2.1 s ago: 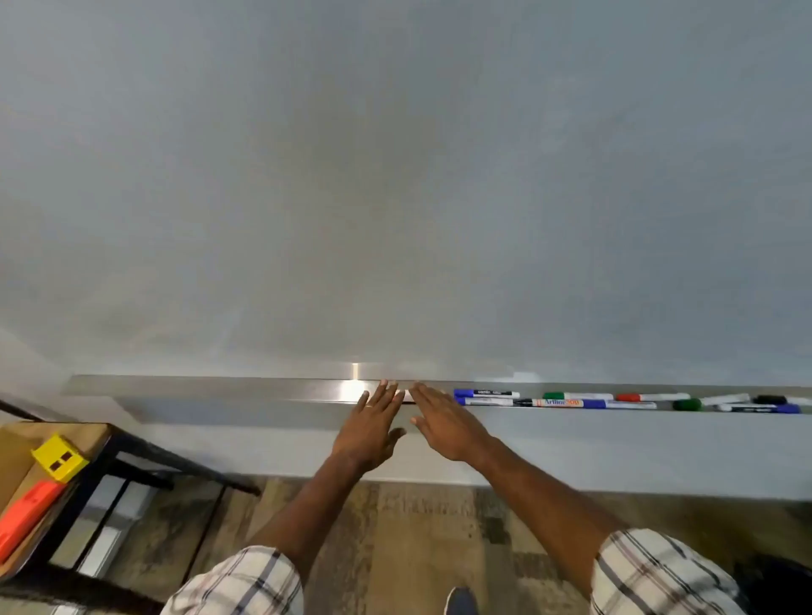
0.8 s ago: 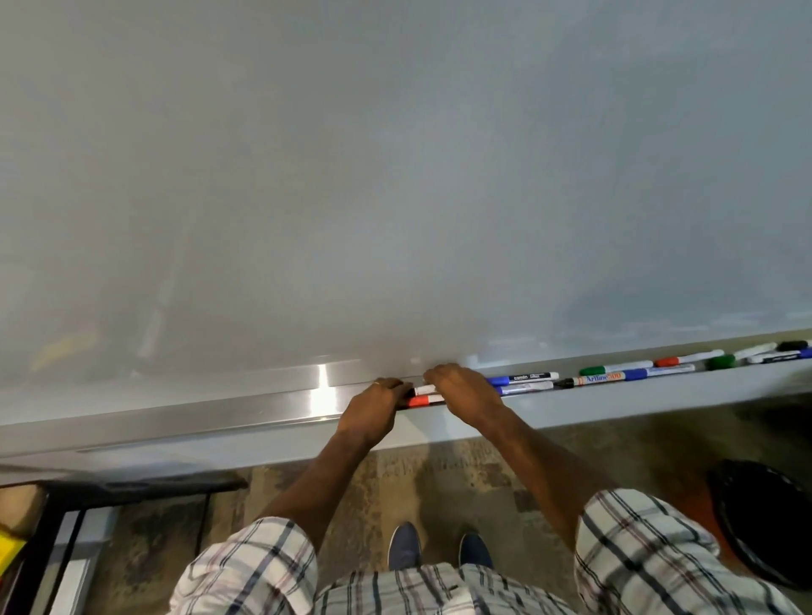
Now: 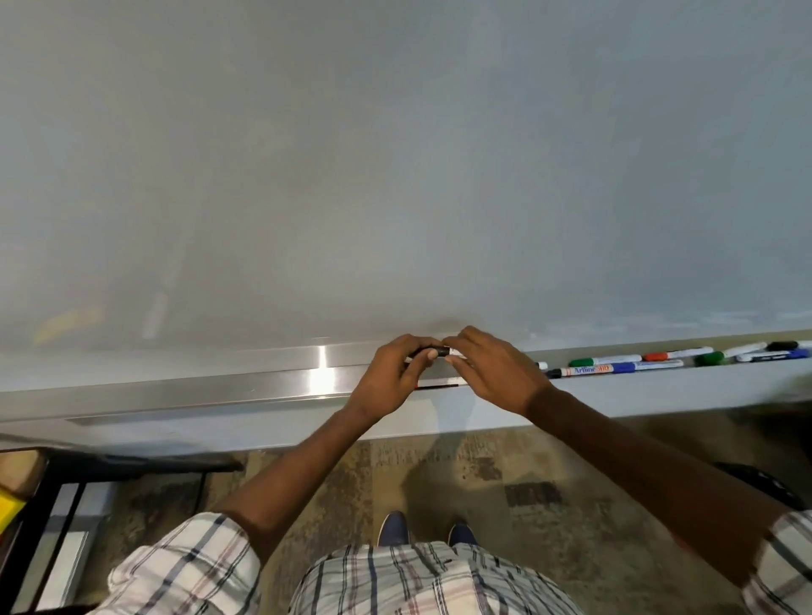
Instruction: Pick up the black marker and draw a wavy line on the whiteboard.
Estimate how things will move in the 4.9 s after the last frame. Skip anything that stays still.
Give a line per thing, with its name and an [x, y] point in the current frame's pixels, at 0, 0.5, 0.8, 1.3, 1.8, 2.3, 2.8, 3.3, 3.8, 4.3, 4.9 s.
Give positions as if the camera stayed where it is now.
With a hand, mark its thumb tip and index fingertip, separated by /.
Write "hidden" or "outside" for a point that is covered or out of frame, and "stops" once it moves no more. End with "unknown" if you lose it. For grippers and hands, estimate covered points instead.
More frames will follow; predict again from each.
black marker with white barrel: [457, 354] [528, 333] [571, 328] [656, 225] outside outside outside outside hidden outside outside
black marker cap: [439, 351] [509, 328] [466, 319] [506, 226] outside hidden hidden hidden hidden hidden hidden
left hand: [436, 349]/[444, 344] [506, 326]/[513, 322] [503, 305]/[507, 301] [554, 191]/[532, 233] outside unknown
right hand: [455, 357]/[449, 343] [517, 336]/[522, 328] [554, 326]/[572, 324] [662, 226]/[642, 199] outside unknown

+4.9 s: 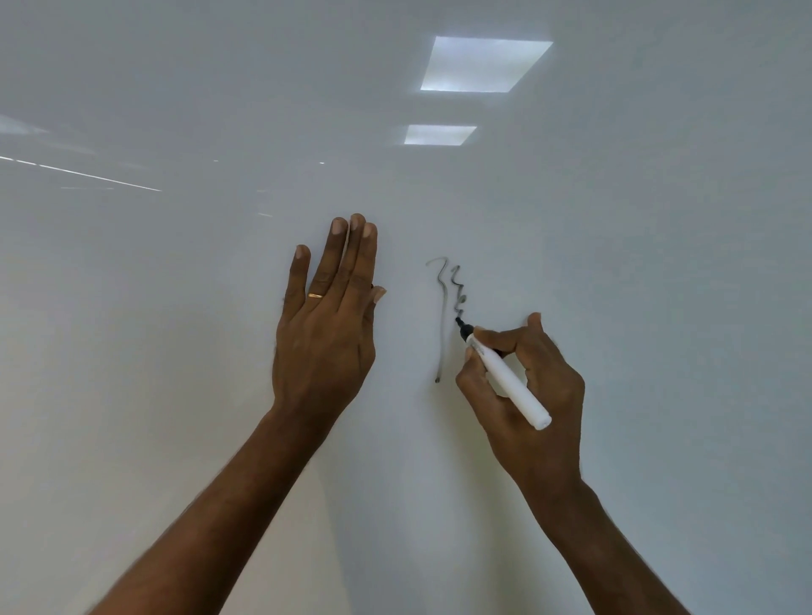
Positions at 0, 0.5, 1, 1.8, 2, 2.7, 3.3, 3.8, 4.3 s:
black marker with white barrel: [505, 377] [502, 440] [533, 325] [523, 406] [518, 427] [547, 393] [514, 466] [523, 491] [521, 517]
black marker cap: hidden [376, 289] [385, 295] [386, 298] [386, 300] [384, 317] [401, 433] [442, 489] [441, 511]
left hand: [369, 284]/[355, 227] [372, 291]/[356, 235] [384, 296]/[370, 244] [379, 301]/[365, 242] [377, 305]/[363, 243] [379, 331]/[374, 297] [386, 438]/[388, 411] [411, 475]/[412, 468] [414, 505]/[415, 490]
right hand: [475, 361]/[481, 348] [474, 414]/[479, 404] [491, 319]/[502, 304] [487, 387]/[497, 375] [487, 402]/[496, 392] [534, 402]/[527, 372] [503, 475]/[496, 448] [518, 504]/[503, 472] [505, 534]/[497, 501]

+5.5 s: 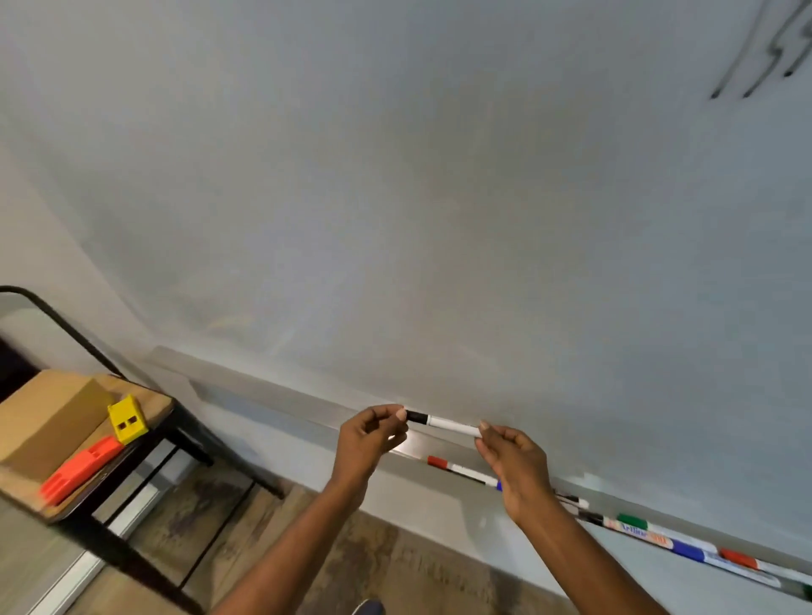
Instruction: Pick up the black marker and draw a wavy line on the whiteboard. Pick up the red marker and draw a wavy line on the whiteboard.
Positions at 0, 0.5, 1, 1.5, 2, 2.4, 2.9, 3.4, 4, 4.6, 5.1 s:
black marker with white barrel: [447, 425] [335, 419] [278, 396] [274, 403] stops
black marker cap: [416, 417] [305, 412] [255, 386] [250, 392] stops
red marker with black-and-white barrel: [463, 472] [463, 472] [463, 472] [463, 472] [463, 472] [463, 472] [463, 472] [463, 472] [454, 462] [499, 450] [587, 450]
red marker cap: [436, 463] [436, 463] [436, 463] [436, 463] [436, 463] [436, 463] [436, 463] [436, 463] [437, 457] [484, 440] [504, 400]
left hand: [399, 417]/[399, 415] [289, 408]/[291, 405] [247, 386]/[250, 379] [247, 394]/[252, 383] [252, 407]/[259, 385] [280, 420]/[290, 397] [383, 471]/[390, 439] [434, 484]/[442, 454] [430, 458]/[442, 448] [462, 441]/[485, 433] [504, 402]/[515, 397]
right hand: [474, 429]/[480, 433] [356, 423]/[355, 420] [273, 394]/[296, 391] [265, 408]/[291, 392] [267, 430]/[285, 398] [302, 430]/[335, 413] [395, 478]/[425, 454] [449, 492]/[469, 462] [454, 476]/[458, 462] [486, 444]/[500, 440] [566, 443]/[572, 439]

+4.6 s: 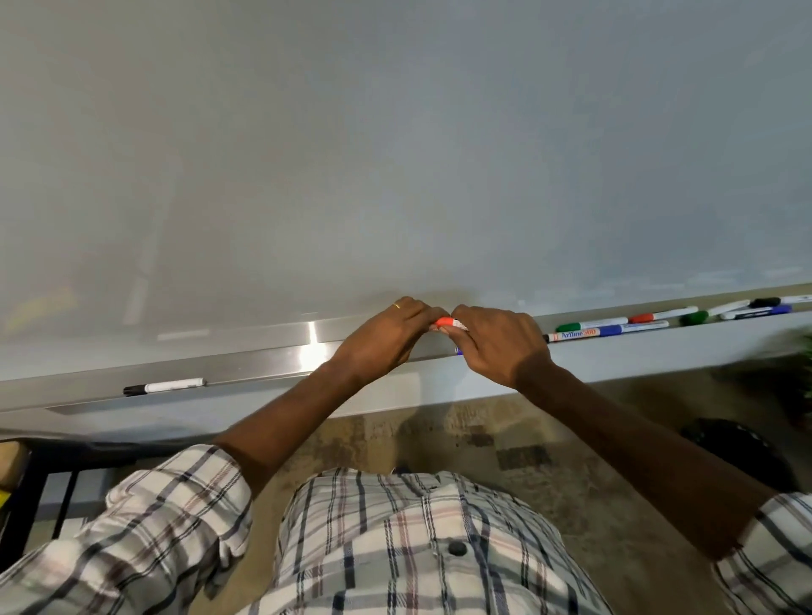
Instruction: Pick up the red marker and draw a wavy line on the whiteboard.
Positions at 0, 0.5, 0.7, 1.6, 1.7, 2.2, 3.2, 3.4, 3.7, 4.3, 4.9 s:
red marker with black-and-white barrel: [459, 325] [551, 292] [594, 269] outside outside outside outside outside outside outside outside
red marker cap: [443, 322] [457, 276] [486, 264] outside outside hidden hidden hidden hidden hidden hidden
left hand: [422, 333]/[443, 315] [465, 279]/[472, 268] [497, 265]/[508, 263] unknown
right hand: [450, 327]/[458, 315] [543, 296]/[536, 287] [588, 265]/[576, 272] outside outside unknown

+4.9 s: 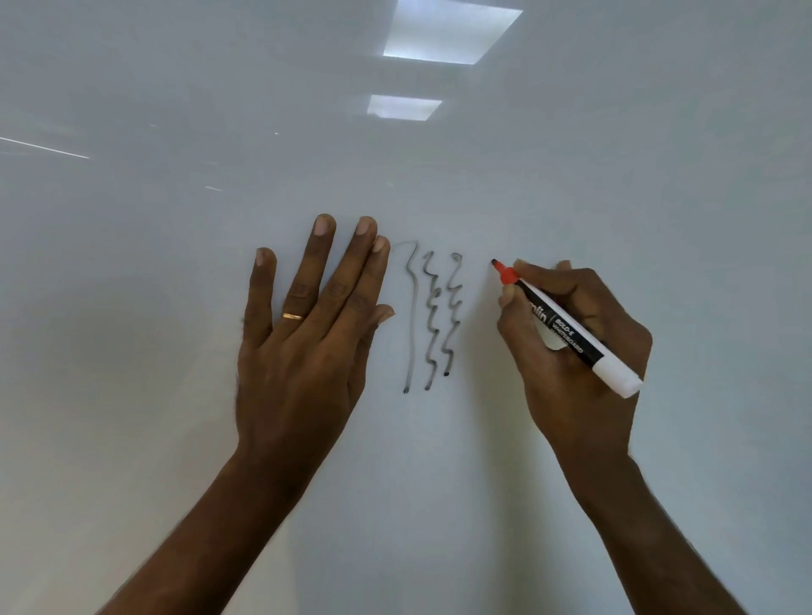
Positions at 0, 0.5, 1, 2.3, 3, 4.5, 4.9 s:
red marker with black-and-white barrel: [568, 331] [547, 448] [560, 415] [530, 451] [618, 558] outside outside
red marker cap: hidden [375, 310] [383, 305] [446, 436] [536, 541] outside outside
left hand: [369, 301]/[359, 240] [373, 310]/[338, 229] [368, 316]/[362, 269] [380, 543]/[398, 503] outside outside outside
right hand: [507, 298]/[514, 285] [493, 414]/[502, 397] [524, 410]/[542, 403] outside/[492, 554] outside outside outside

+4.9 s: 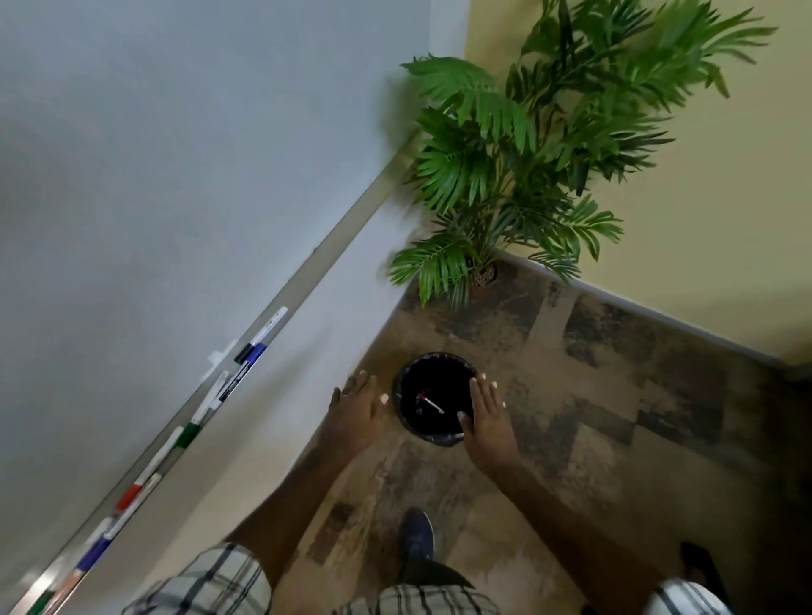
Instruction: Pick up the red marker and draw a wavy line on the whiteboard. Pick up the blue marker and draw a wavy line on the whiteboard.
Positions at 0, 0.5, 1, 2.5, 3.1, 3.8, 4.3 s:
left hand: [383, 395]/[374, 379] [331, 472]/[328, 440] outside/[160, 582] outside outside outside unknown
right hand: [460, 411]/[474, 382] [393, 463]/[402, 424] outside/[240, 544] outside outside outside outside

